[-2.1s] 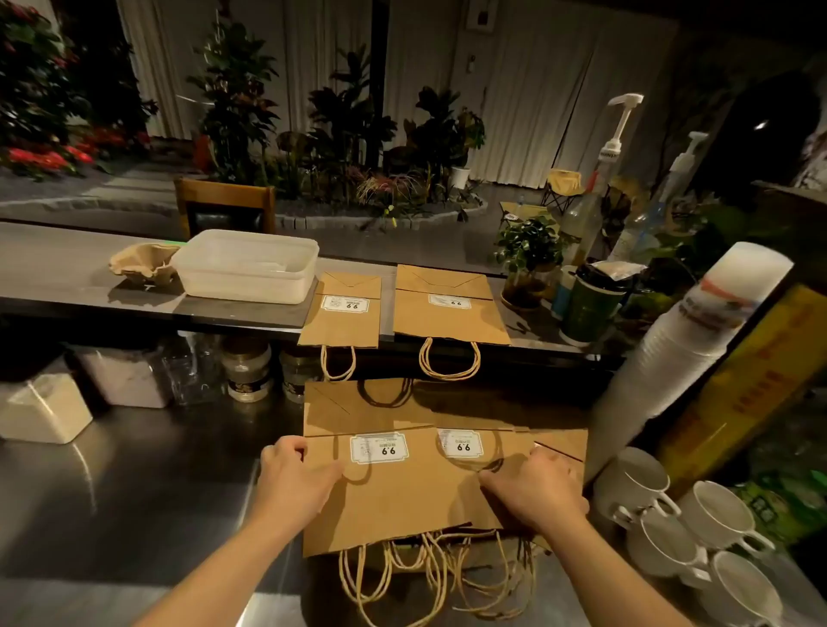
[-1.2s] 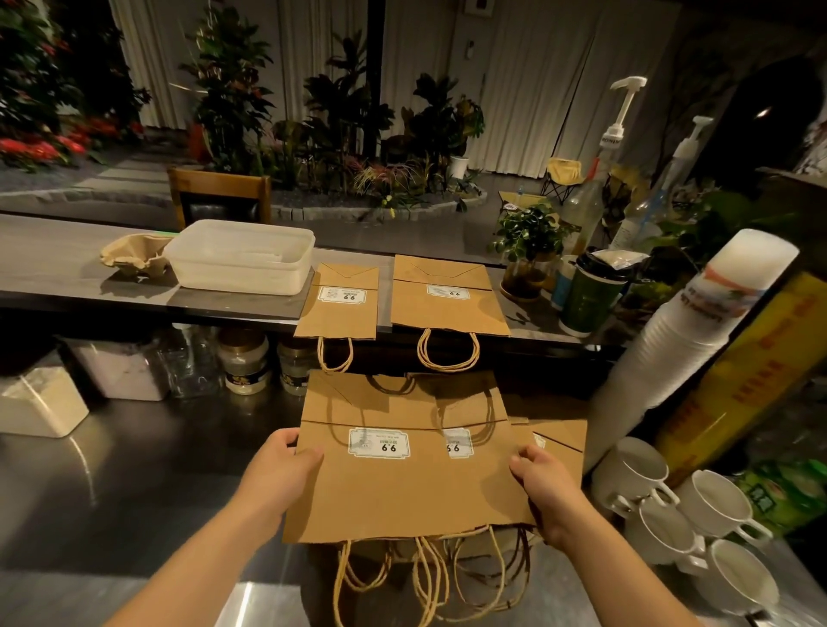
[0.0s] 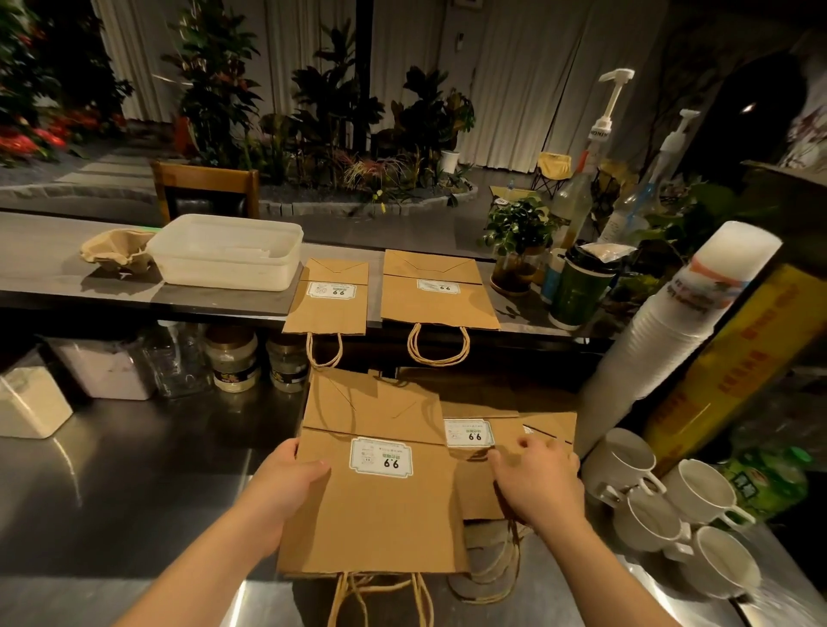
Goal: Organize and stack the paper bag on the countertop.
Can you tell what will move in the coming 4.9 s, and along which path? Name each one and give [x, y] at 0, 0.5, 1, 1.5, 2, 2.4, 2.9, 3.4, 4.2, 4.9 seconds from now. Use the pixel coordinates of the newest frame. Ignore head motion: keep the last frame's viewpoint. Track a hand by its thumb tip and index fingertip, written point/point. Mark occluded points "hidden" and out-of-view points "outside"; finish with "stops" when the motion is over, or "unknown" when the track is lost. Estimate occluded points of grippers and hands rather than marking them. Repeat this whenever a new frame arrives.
bunch of wide brown paper bags: [375, 478] [374, 479] [368, 476] [357, 467] [353, 476] [356, 485] [320, 505] [317, 553] hidden hidden
wide brown paper bag with label: [476, 452] [488, 457] [506, 457] [508, 461] [545, 470] [500, 486] [422, 491] [401, 496] [432, 505] [434, 420]
left hand: [330, 457]/[326, 451] [330, 457]/[332, 447] [322, 451]/[326, 443] [307, 448]/[313, 439] [309, 451]/[315, 443] [323, 461]/[326, 450] [348, 435]/[332, 439] [356, 455]/[349, 444] [388, 461]/[381, 435] [386, 385]/[386, 365]
right hand: [488, 447]/[519, 442] [519, 455]/[527, 467] [561, 452]/[565, 466] [569, 479]/[565, 474] [617, 473]/[605, 460] [557, 492]/[544, 488] [487, 464]/[480, 441] [467, 470]/[470, 444] [500, 465]/[488, 470] [504, 439]/[497, 427]

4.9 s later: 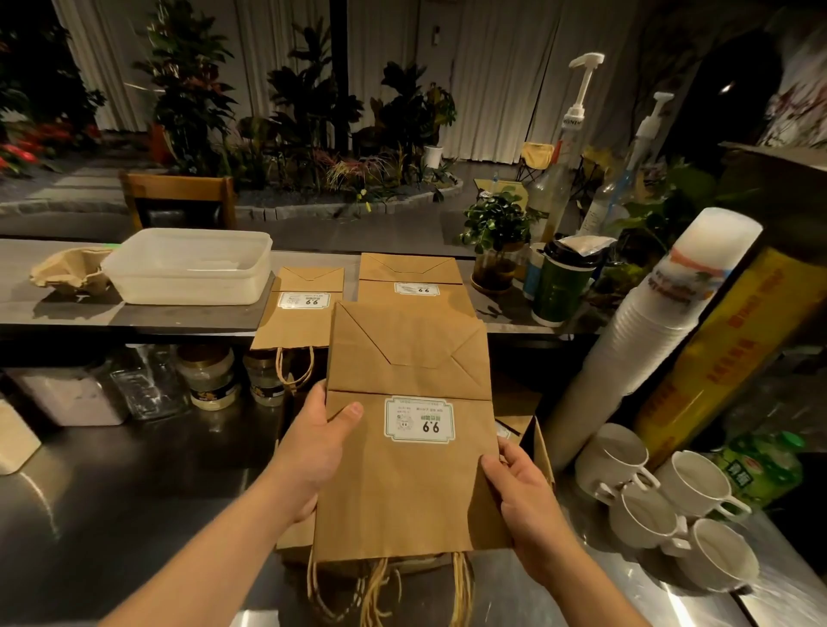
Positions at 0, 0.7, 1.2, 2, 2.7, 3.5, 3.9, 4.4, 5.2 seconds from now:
wide brown paper bag with label: [411, 434] [416, 304] [409, 286] [413, 289] stops
left hand: [358, 401]/[357, 379] [367, 319]/[367, 318] [370, 285]/[363, 292] [352, 297]/[350, 307] [378, 334]/[362, 328] [380, 326]/[351, 331] [381, 327]/[347, 331] [376, 318]/[364, 288] [375, 390]/[384, 381]
right hand: [486, 449]/[479, 437] [478, 303]/[473, 298] [461, 283]/[465, 283] [475, 312]/[471, 302] [467, 326]/[475, 304] [473, 324]/[474, 310] [473, 324]/[476, 308] [483, 327]/[488, 304] [484, 393]/[477, 385]

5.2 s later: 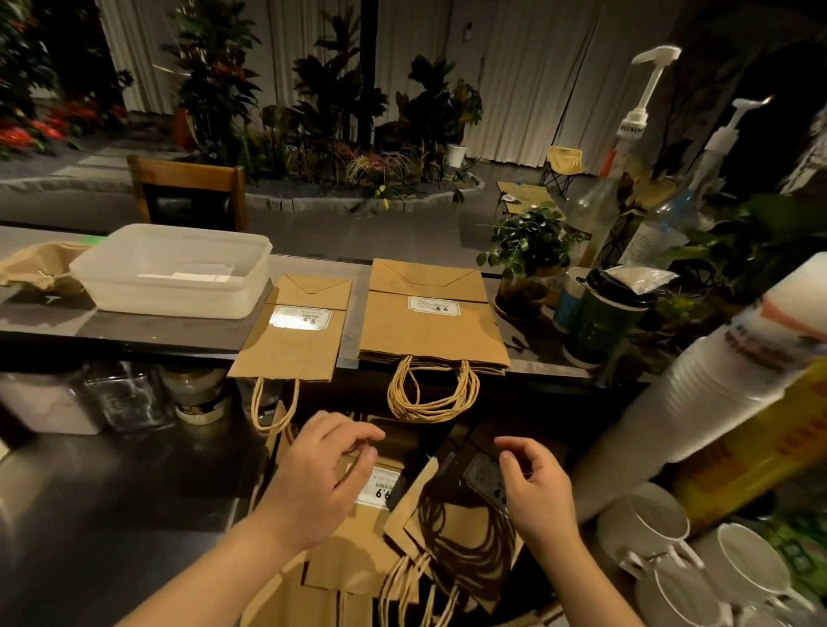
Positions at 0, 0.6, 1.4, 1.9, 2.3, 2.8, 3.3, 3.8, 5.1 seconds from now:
bunch of narrow brown paper bags: [468, 507] [476, 505] [465, 510] [441, 519] [417, 508] [389, 506] [373, 512] [373, 506] [371, 519]
left hand: [373, 447]/[385, 433] [406, 486]/[398, 451] [400, 488]/[415, 487] [405, 501]/[405, 479] [356, 474]/[364, 471] [328, 480]/[310, 450] [319, 458]/[299, 432] [323, 492]/[333, 483] [344, 499]/[341, 481]
right hand: [504, 449]/[496, 438] [505, 510]/[539, 488] [491, 522]/[496, 503] [472, 512]/[477, 499] [446, 501]/[469, 479] [416, 499]/[430, 474] [404, 492]/[426, 466] [411, 511]/[456, 476] [401, 504]/[411, 479]

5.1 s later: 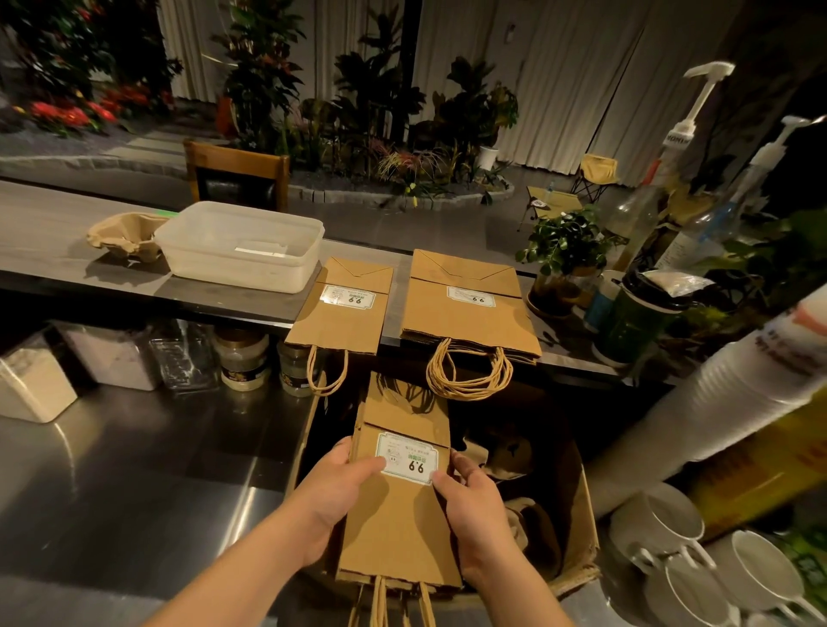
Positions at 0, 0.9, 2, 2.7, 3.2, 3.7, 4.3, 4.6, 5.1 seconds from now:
bunch of narrow brown paper bags: [402, 485] [402, 507] [388, 444] [346, 379] [351, 295] [343, 292] stops
left hand: [384, 459]/[380, 444] [375, 439]/[387, 452] [356, 412]/[366, 393] [303, 374]/[316, 373] [307, 324]/[314, 332] [307, 310]/[307, 313] [280, 336]/[290, 303] [305, 348]/[312, 308] [298, 330]/[305, 306]
right hand: [433, 471]/[442, 451] [432, 479]/[431, 449] [427, 441]/[421, 422] [386, 379]/[381, 362] [387, 300]/[385, 303] [374, 292]/[378, 300] [392, 322]/[386, 331] [363, 358]/[383, 364] [364, 348]/[365, 359]

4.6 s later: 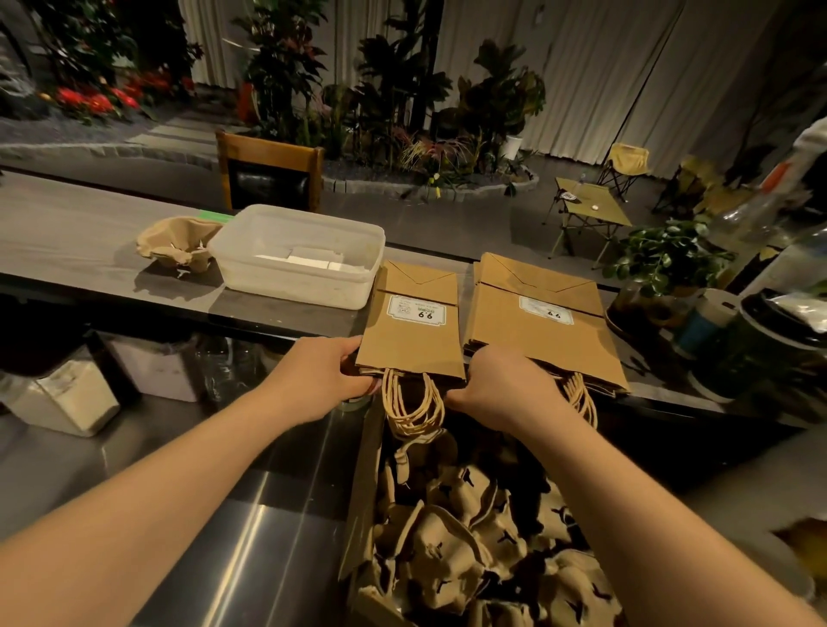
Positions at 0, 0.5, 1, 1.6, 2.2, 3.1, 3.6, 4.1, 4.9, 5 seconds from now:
bunch of narrow brown paper bags: [415, 321] [416, 315] [415, 315] [420, 310] [422, 308] [415, 309] [414, 307] [412, 299] [434, 303] [434, 303]
left hand: [381, 380]/[385, 332] [372, 357]/[376, 329] [369, 363]/[360, 323] [373, 362]/[377, 323] [377, 297]/[389, 309] [366, 330]/[371, 294] [375, 357]/[366, 314] [374, 339]/[370, 320] [402, 269]/[409, 266] [440, 267]/[441, 274]
right hand: [445, 392]/[470, 400] [446, 380]/[444, 391] [444, 380]/[444, 375] [449, 371]/[465, 350] [467, 276]/[468, 290] [462, 285]/[457, 295] [444, 371]/[460, 335] [432, 354]/[456, 346] [577, 304]/[577, 311] [591, 324]/[597, 342]

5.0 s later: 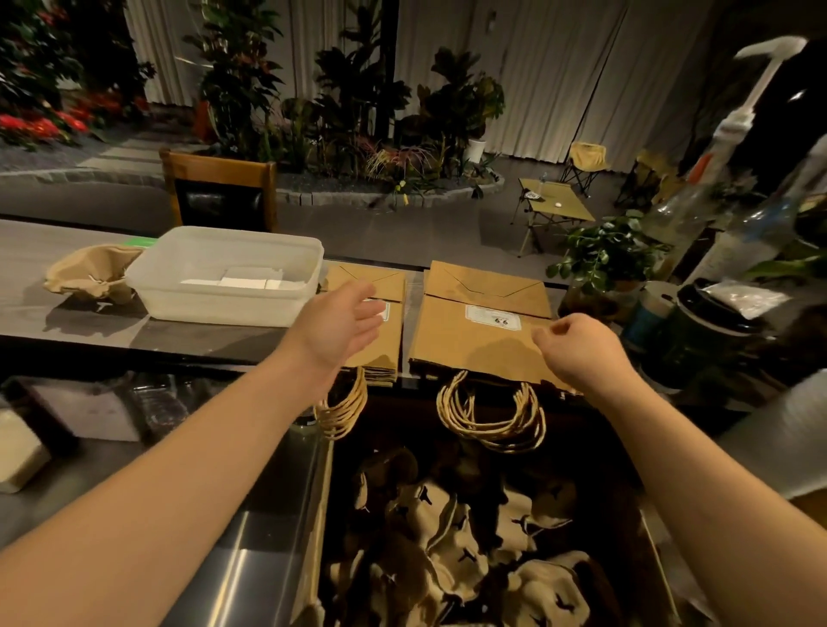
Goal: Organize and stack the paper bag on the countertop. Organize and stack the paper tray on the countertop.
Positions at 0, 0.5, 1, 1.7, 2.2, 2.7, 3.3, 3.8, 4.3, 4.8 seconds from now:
wide brown paper bag with label: [485, 324] [501, 324] stops
brown pulp cup tray: [513, 524] [513, 524] [513, 524] [513, 524] [513, 524] [513, 524] [513, 524] [522, 508] [554, 540] [517, 568]
brown pulp cup tray: [398, 579] [398, 579] [398, 579] [398, 579] [398, 579] [398, 579] [398, 579] [410, 572] [407, 585] [425, 583]
left hand: [370, 282]/[377, 288] [468, 298]/[431, 310] [464, 303]/[430, 314] [466, 288]/[428, 304] [470, 301]/[445, 315] [484, 356]/[478, 338] [436, 506]/[444, 497] [472, 604]/[429, 526] [442, 601]/[423, 550] outside/[426, 527]
right hand: [536, 327]/[544, 345] [549, 349]/[558, 372] [552, 345]/[555, 368] [562, 334]/[567, 355] [572, 343]/[580, 354] [605, 380]/[601, 367] [558, 479]/[557, 473] [492, 515]/[534, 503] [570, 545]/[597, 526] [530, 555]/[522, 535]

